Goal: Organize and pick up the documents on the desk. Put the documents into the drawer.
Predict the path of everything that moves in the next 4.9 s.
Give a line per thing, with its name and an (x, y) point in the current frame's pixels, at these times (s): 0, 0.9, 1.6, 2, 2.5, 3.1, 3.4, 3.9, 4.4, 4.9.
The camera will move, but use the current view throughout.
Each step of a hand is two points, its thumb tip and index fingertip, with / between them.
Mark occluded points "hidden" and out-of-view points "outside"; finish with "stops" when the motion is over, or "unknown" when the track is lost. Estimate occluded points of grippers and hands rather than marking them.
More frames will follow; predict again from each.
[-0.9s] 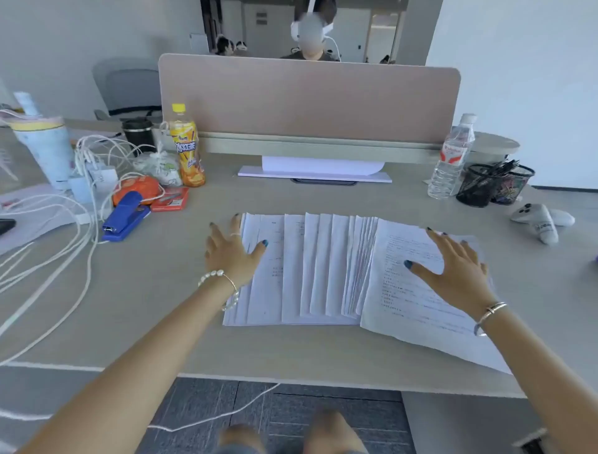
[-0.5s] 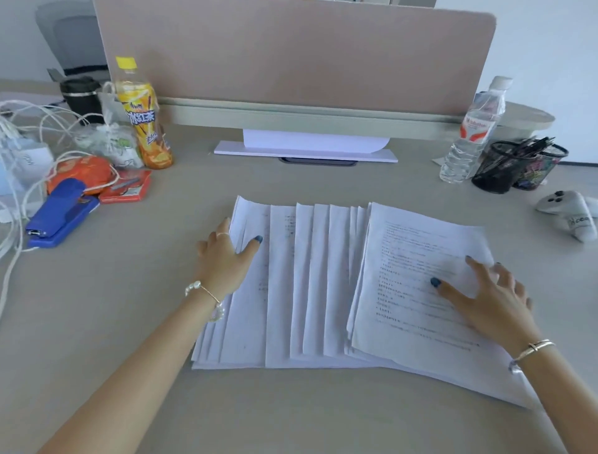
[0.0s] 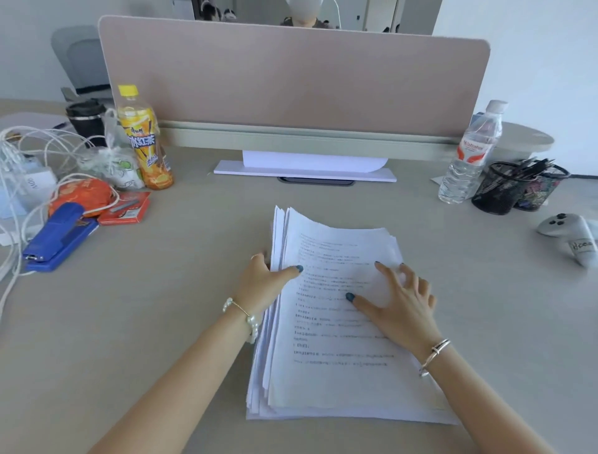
stack of printed white documents: (338, 318) (350, 212) (360, 178) (349, 214) (405, 241) outside outside hidden outside outside
left hand: (303, 266)/(283, 263) (314, 255)/(302, 233) (307, 272)/(305, 251) (311, 300)/(309, 276) (338, 292)/(341, 281) outside outside outside outside outside
right hand: (351, 293)/(375, 260) (376, 264)/(382, 249) (386, 267)/(391, 245) (374, 299)/(374, 276) (460, 309)/(462, 278) outside unknown

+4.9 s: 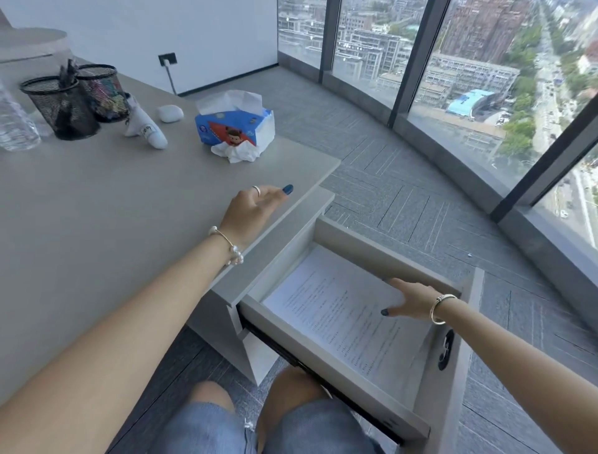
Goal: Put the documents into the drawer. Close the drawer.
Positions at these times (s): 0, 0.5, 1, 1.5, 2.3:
light gray cabinet drawer: (357, 328) (357, 328) (355, 332) (329, 310) (296, 282)
right hand: (380, 311)/(387, 278) (436, 352)/(433, 285) (461, 414)/(467, 322) (388, 362)/(407, 287) (301, 300)/(331, 245)

